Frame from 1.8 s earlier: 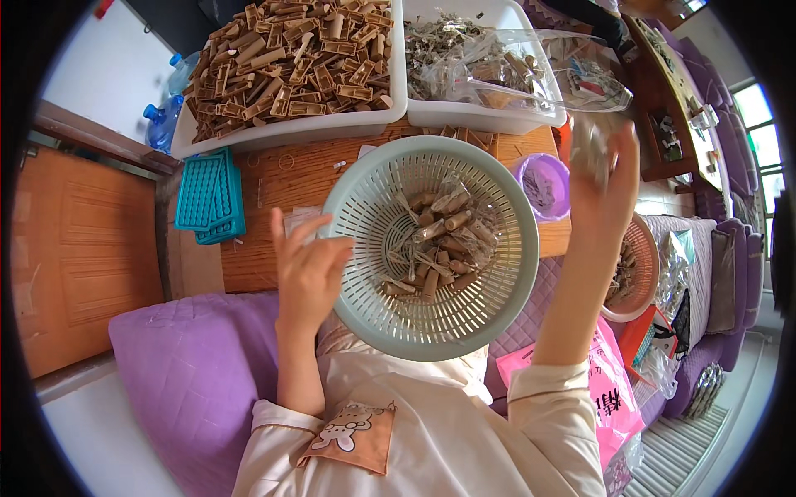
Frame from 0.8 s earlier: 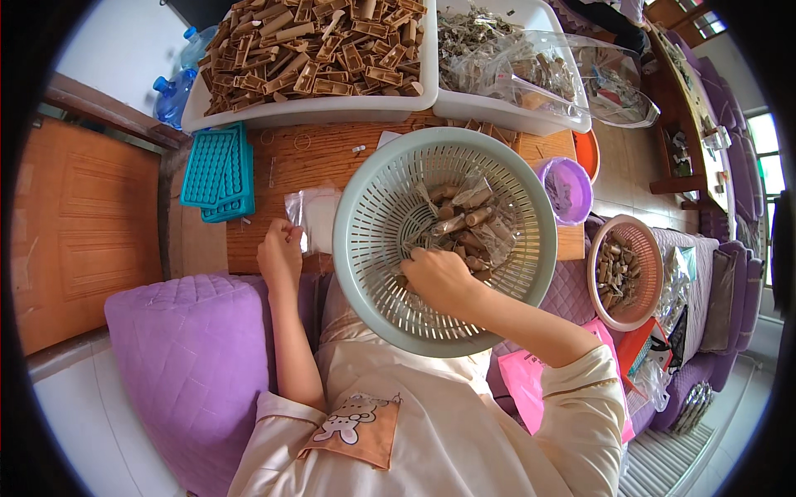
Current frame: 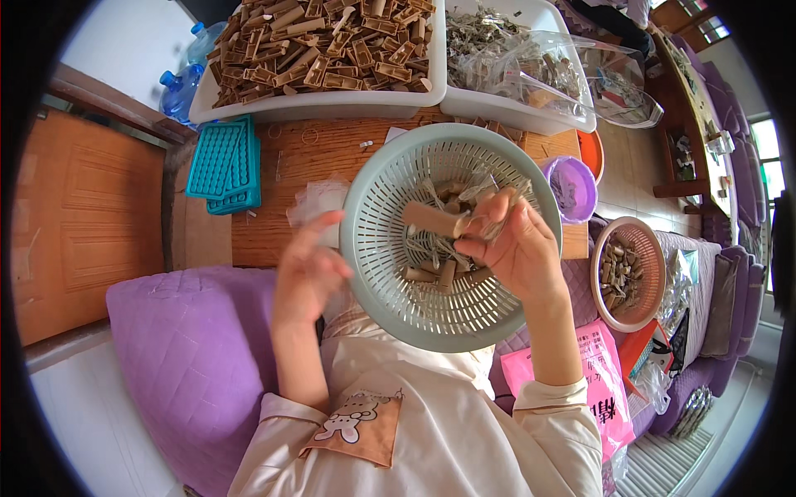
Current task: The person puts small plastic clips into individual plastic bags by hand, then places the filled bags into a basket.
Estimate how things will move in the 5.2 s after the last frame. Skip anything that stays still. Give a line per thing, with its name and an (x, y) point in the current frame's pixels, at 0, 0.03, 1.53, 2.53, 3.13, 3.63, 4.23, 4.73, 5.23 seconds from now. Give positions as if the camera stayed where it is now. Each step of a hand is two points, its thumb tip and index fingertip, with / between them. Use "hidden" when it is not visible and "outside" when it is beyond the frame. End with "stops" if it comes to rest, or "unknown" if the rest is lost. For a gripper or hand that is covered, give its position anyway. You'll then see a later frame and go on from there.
brown plastic clip: (433, 220) (428, 226) (504, 241) (457, 266) (441, 260) (446, 263) (450, 264) (450, 273) (451, 282)
small clear zip bag: (317, 207) (319, 218) (462, 241) (447, 260) (454, 246) (457, 247) (466, 251) (465, 289) (459, 276)
left hand: (316, 250)/(330, 216) (343, 261)/(354, 216) (435, 263)/(428, 247) (447, 285)/(438, 248) (453, 274)/(440, 243) (443, 254)/(438, 232) (444, 252)/(446, 231) (445, 261)/(442, 234) (336, 177)/(342, 174)
right hand: (525, 203)/(498, 214) (522, 206)/(495, 220) (532, 241)/(527, 222) (481, 257)/(476, 246) (462, 248)/(468, 223) (444, 277)/(452, 230) (474, 253)/(468, 211) (456, 258)/(447, 232) (464, 267)/(456, 251)

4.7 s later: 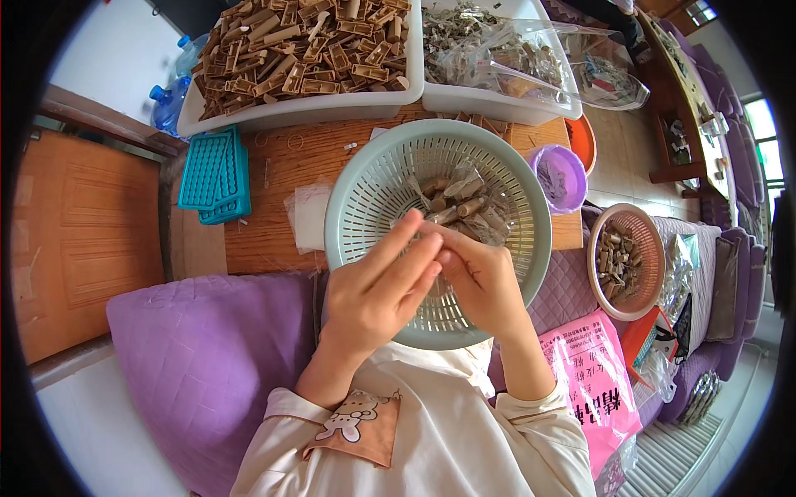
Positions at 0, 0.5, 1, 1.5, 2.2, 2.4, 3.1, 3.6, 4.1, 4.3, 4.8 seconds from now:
brown plastic clip: (434, 269) (435, 278) (477, 297) (604, 125) hidden hidden hidden hidden hidden hidden hidden
small clear zip bag: (438, 283) (435, 271) (479, 295) (604, 125) hidden hidden hidden hidden hidden hidden hidden
small clear bag with a clip inside: (493, 221) (493, 221) (493, 221) (493, 221) (492, 219) (492, 218) (496, 158) hidden hidden hidden hidden
small clear bag with a clip inside: (464, 184) (464, 184) (464, 184) (464, 184) (464, 184) (464, 184) (464, 184) (464, 184) (468, 188) (472, 176) (525, 131)
small clear zip bag: hidden hidden hidden (312, 202) (309, 214) stops
left hand: (428, 257)/(422, 230) (318, 181)/(325, 177) (444, 255)/(433, 252) (328, 217)/(323, 230) (300, 228)/(289, 232) (290, 228)/(284, 229) (284, 228)/(281, 228) (293, 229)/(290, 226) (294, 230)/(291, 230) (291, 237)/(289, 238) (295, 238)/(292, 236)
right hand: (440, 254)/(430, 228) (448, 262)/(440, 247) (493, 255)/(465, 250) (644, 118)/(634, 116) (477, 237)/(471, 188) (493, 232)/(491, 186) (513, 164)/(507, 154) (603, 40)/(609, 46) (470, 196)/(460, 178) (489, 185)/(482, 165) (494, 201)/(493, 184)

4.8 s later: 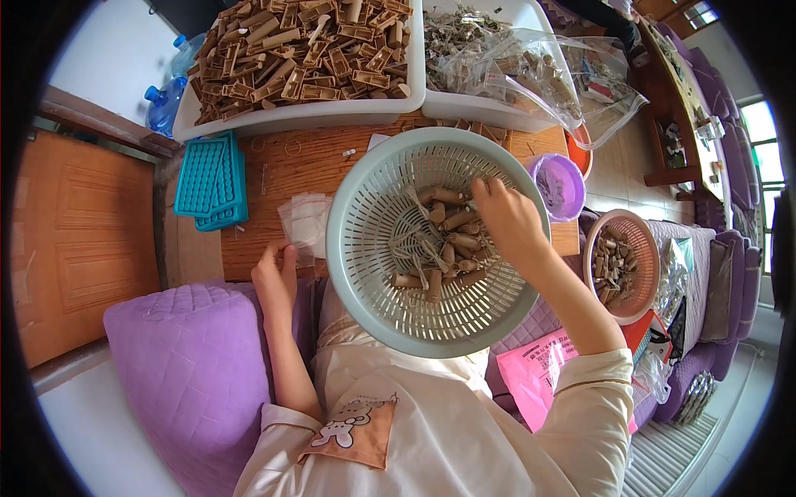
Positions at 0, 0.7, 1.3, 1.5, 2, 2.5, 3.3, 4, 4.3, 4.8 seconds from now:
small clear bag with a clip inside: (525, 141) (607, 76) hidden hidden hidden hidden hidden hidden hidden hidden
small clear zip bag: (303, 224) (304, 224) (280, 219) (273, 221) (280, 225) (287, 221) (293, 227) (338, 252) (412, 304) (411, 315)
brown plastic clip: hidden hidden hidden hidden hidden hidden (466, 242) (459, 238) (472, 255) (438, 260)
left hand: (291, 247)/(288, 244) (289, 247)/(283, 239) (292, 246)/(287, 236) (284, 253)/(283, 244) (293, 258)/(291, 249) (297, 254)/(295, 246) (305, 257)/(301, 249) (334, 283)/(332, 271) (403, 336)/(407, 297) (405, 335)/(414, 322)
right hand: (492, 209)/(490, 192) (605, 101)/(614, 75) (710, 363)/(709, 394) unknown

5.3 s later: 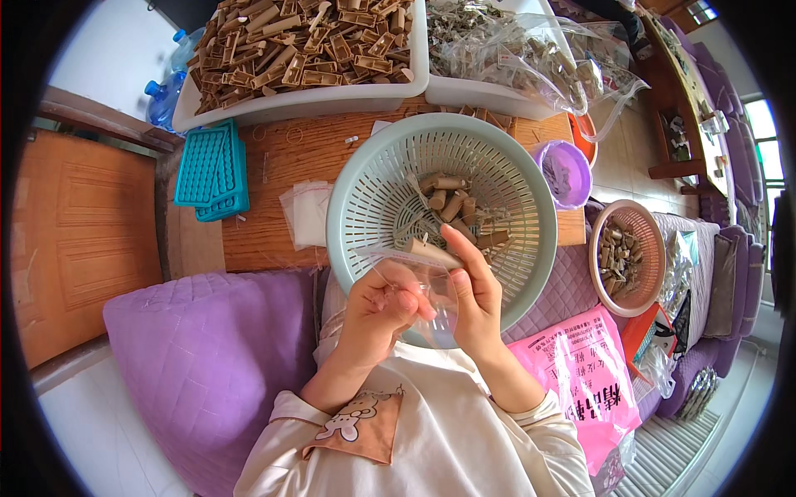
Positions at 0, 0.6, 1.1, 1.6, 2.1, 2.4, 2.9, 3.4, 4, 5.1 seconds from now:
small clear zip bag: (420, 288) (445, 256) (454, 266) (442, 299) (456, 309) (448, 300) (433, 282) (425, 277) (423, 291) (427, 279)
brown plastic clip: (433, 253) (541, 264) (473, 270) (459, 291) (446, 302) (435, 288) (432, 284) (427, 285) (419, 297) hidden
left hand: (406, 299)/(411, 290) (431, 291)/(409, 254) (443, 301)/(430, 265) (455, 312)/(449, 276) (456, 332)/(456, 320) (442, 308)/(444, 292) (439, 292)/(436, 265) (435, 287)/(427, 257) (415, 276)/(405, 262) (419, 258)/(423, 253)
right hand: (454, 270)/(442, 235) (548, 279)/(561, 250) (498, 279)/(496, 254) (474, 292)/(466, 276) (460, 285)/(456, 269) (453, 288)/(444, 262) (439, 305)/(438, 280) (447, 269)/(431, 254) (429, 288)/(431, 273) (441, 282)/(439, 271)

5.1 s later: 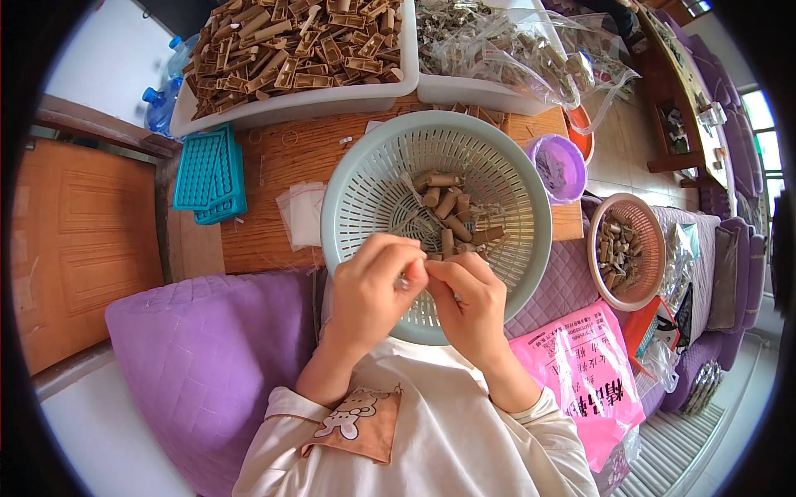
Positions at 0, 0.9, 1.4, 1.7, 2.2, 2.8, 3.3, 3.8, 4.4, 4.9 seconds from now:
small clear zip bag: (418, 276) (500, 312) (579, 73) hidden hidden hidden hidden hidden hidden hidden
brown plastic clip: hidden (497, 320) (579, 73) hidden hidden hidden hidden hidden hidden hidden
brown plastic clip: hidden (461, 207) (461, 207) (461, 207) (448, 211) (507, 186) (512, 216) (498, 324) (491, 247) (453, 253)
left hand: (410, 255)/(412, 250) (468, 287)/(459, 280) outside/(375, 492) outside unknown
right hand: (432, 279)/(429, 268) (531, 268)/(515, 282) (609, 81)/(610, 61) (491, 174)/(476, 164) (457, 215)/(457, 204) (503, 208)/(496, 177) (528, 240)/(531, 193) (506, 345)/(518, 285) (484, 274)/(494, 233) (453, 264)/(444, 233)

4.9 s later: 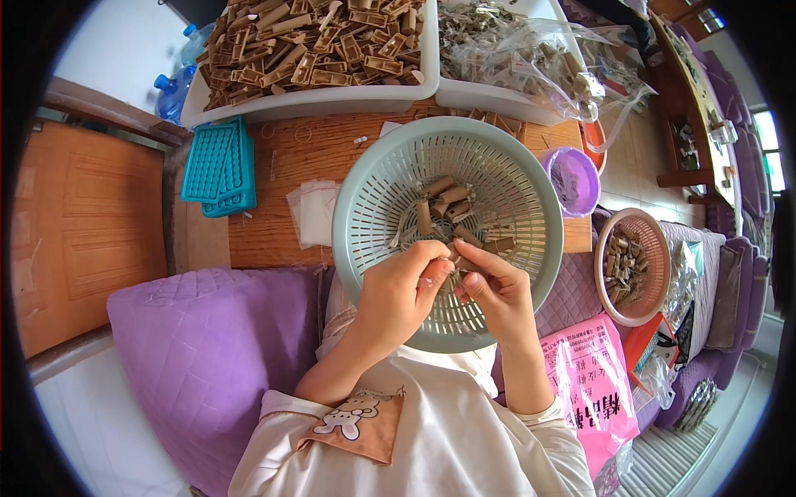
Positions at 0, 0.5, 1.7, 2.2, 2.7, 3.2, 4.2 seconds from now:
brown plastic clip: (469, 265) (495, 245) (451, 241) (434, 244) (440, 269) (428, 298) (436, 309)
small clear zip bag: (315, 212) (312, 212) (313, 214) (418, 253) (429, 286) (428, 281) (436, 292)
left hand: (450, 264)/(441, 253) (301, 212)/(286, 218) (333, 242)/(322, 232) (407, 289)/(395, 257) (434, 296)/(429, 254) (430, 287)/(424, 243) (436, 328)/(419, 307)
right hand: (466, 274)/(459, 243) (504, 254)/(508, 230) (459, 260)/(481, 224) (450, 264)/(458, 238) (456, 279)/(453, 252) (443, 318)/(441, 252) (438, 315)/(419, 269)

